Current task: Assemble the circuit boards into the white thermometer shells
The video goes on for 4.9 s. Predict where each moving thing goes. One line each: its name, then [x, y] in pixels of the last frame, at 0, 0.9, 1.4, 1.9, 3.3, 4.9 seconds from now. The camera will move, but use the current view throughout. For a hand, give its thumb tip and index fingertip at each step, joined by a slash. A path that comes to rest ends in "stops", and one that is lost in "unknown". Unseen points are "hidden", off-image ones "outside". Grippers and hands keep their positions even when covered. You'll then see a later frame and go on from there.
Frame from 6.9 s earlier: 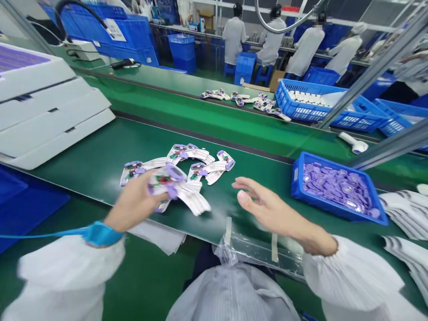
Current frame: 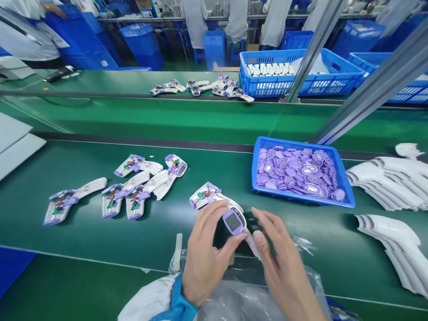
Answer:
thermometer half-shell with circuit board: [237, 227] [207, 234] [241, 236] hidden [215, 248] [188, 281]
left hand: [238, 228]/[233, 209] [208, 233]/[204, 225] [240, 236]/[239, 230] unknown
right hand: [253, 234]/[248, 211] [214, 241]/[212, 238] [250, 239]/[244, 238] [309, 238]/[315, 244] [223, 262]/[206, 280] [277, 288]/[280, 283]

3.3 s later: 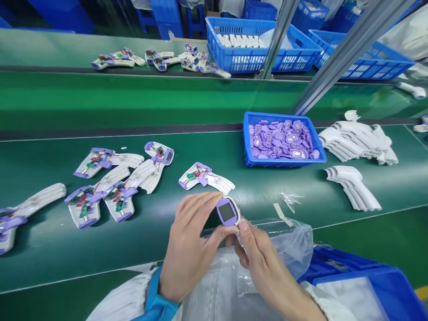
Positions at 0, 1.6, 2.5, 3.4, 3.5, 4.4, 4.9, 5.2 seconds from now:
thermometer half-shell with circuit board: [231, 217] [210, 254] [245, 207] [247, 216] [243, 215] [210, 209] [219, 199] [232, 192]
white thermometer cover shell: [350, 178] [350, 178] [367, 178] [262, 211] [257, 210] [215, 205] [216, 198] [233, 195]
small purple plastic cap: hidden hidden hidden hidden hidden [260, 149] [261, 163] [250, 186]
clear plastic bag: [267, 259] [252, 248] [259, 235] stops
left hand: [231, 221]/[227, 200] [212, 264]/[209, 248] [240, 199]/[242, 208] [255, 216]/[256, 211] [251, 214]/[253, 215] [205, 220]/[203, 204] [231, 198]/[225, 196] [238, 195]/[235, 190]
right hand: [242, 224]/[228, 245] [275, 239]/[275, 235] [367, 192]/[368, 181] [236, 186]/[245, 204] [230, 180]/[243, 204] [260, 146]/[261, 145] [265, 155]/[262, 158] [257, 178]/[247, 183]

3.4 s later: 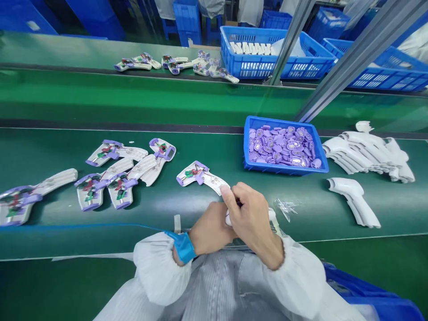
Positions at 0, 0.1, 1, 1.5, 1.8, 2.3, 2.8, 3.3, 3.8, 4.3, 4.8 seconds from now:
thermometer half-shell with circuit board: [235, 218] [232, 217] [199, 207] [207, 198] [221, 192] [228, 194] [211, 221] [190, 217] [150, 108] [191, 95] [191, 95]
thermometer half-shell with circuit board: [201, 176] [201, 176] [201, 176] [201, 176] [201, 176] [201, 176] [201, 176] [201, 176] [198, 177] [220, 199] [229, 204]
white thermometer cover shell: [251, 216] [246, 214] [206, 203] [205, 196] [221, 195] [228, 193] [216, 224] [196, 222] [150, 108] [191, 95] [191, 95]
small purple plastic cap: hidden hidden [260, 153] [253, 166] [238, 188] hidden hidden hidden [161, 70] hidden hidden
left hand: [244, 220]/[246, 216] [241, 218]/[244, 219] [194, 217]/[195, 201] [219, 199]/[215, 196] [228, 196]/[226, 191] [229, 205]/[232, 193] [208, 193]/[199, 214] [185, 182]/[189, 204] [121, 98]/[131, 120] [226, 207]/[223, 200] [235, 207]/[235, 205]
right hand: [227, 187]/[235, 207] [222, 181]/[233, 206] [260, 150]/[261, 149] [257, 159]/[255, 161] [244, 181]/[236, 185] [239, 195]/[228, 192] [213, 225]/[211, 218] [195, 229]/[199, 232] [207, 188]/[214, 177] [233, 203]/[224, 187] [233, 212]/[233, 212]

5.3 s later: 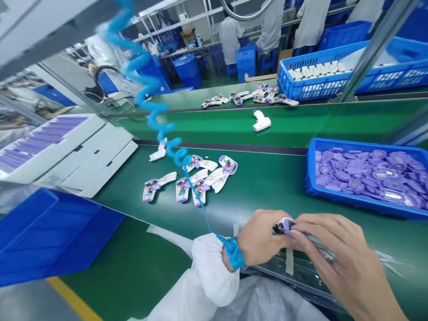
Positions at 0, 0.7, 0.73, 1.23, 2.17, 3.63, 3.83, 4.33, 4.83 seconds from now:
thermometer half-shell with circuit board: [288, 227] [297, 225] [296, 225] [305, 232] [322, 229] [300, 230] [278, 219] [272, 217] [297, 220]
white thermometer cover shell: outside outside outside outside outside [300, 228] [276, 216] [272, 215] [290, 221]
left hand: [308, 241]/[298, 235] [308, 237]/[295, 237] [308, 237]/[295, 237] [308, 245]/[296, 241] [303, 214]/[304, 228] [303, 244]/[286, 226] [286, 228]/[278, 224] [260, 218]/[258, 213] [293, 197]/[293, 206]
right hand: [303, 239]/[296, 230] [301, 229]/[285, 220] [301, 230]/[286, 222] [303, 226]/[297, 232] outside unknown

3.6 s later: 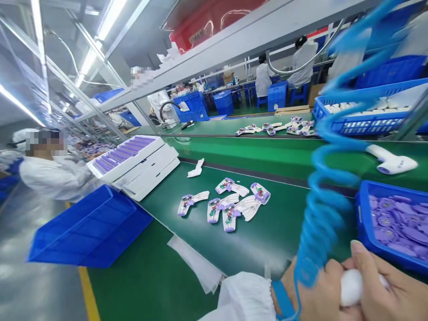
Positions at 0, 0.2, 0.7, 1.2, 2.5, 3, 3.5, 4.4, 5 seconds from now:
thermometer half-shell with circuit board: [354, 289] [323, 265] [312, 261] [341, 272] [334, 268] [276, 243] [319, 272] [314, 277] [297, 269]
white thermometer cover shell: [352, 285] [324, 262] [321, 260] [345, 271] [340, 267] [283, 244] [326, 271] [324, 284] [303, 278]
small purple plastic cap: hidden hidden hidden [361, 224] [353, 253] [311, 276] [328, 252] hidden hidden
left hand: [358, 311]/[330, 278] [332, 281]/[321, 273] [295, 259]/[293, 252] [342, 243]/[341, 254] [342, 262]/[339, 257] [282, 226]/[277, 231] [326, 261]/[322, 251] [303, 243]/[293, 263] [295, 222]/[289, 242]

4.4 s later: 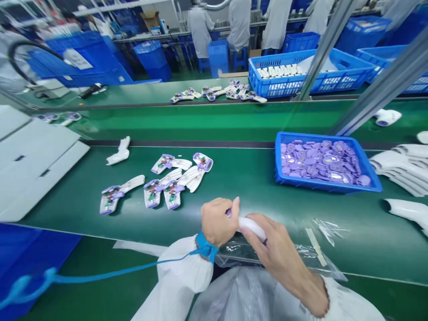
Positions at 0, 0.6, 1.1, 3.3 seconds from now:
thermometer half-shell with circuit board: [242, 223] [232, 222] [200, 131] [229, 117]
thermometer half-shell with circuit board: [199, 169] [199, 169] [199, 169] [264, 211]
white thermometer cover shell: [247, 226] [236, 227] [200, 131] [229, 117]
white thermometer cover shell: [411, 211] hidden hidden [315, 217]
left hand: [240, 198]/[233, 217] [234, 183]/[230, 201] [188, 131]/[187, 146] [256, 195]/[266, 207]
right hand: [248, 227]/[246, 224] [237, 227]/[237, 227] [262, 203]/[266, 192] [332, 232]/[345, 227]

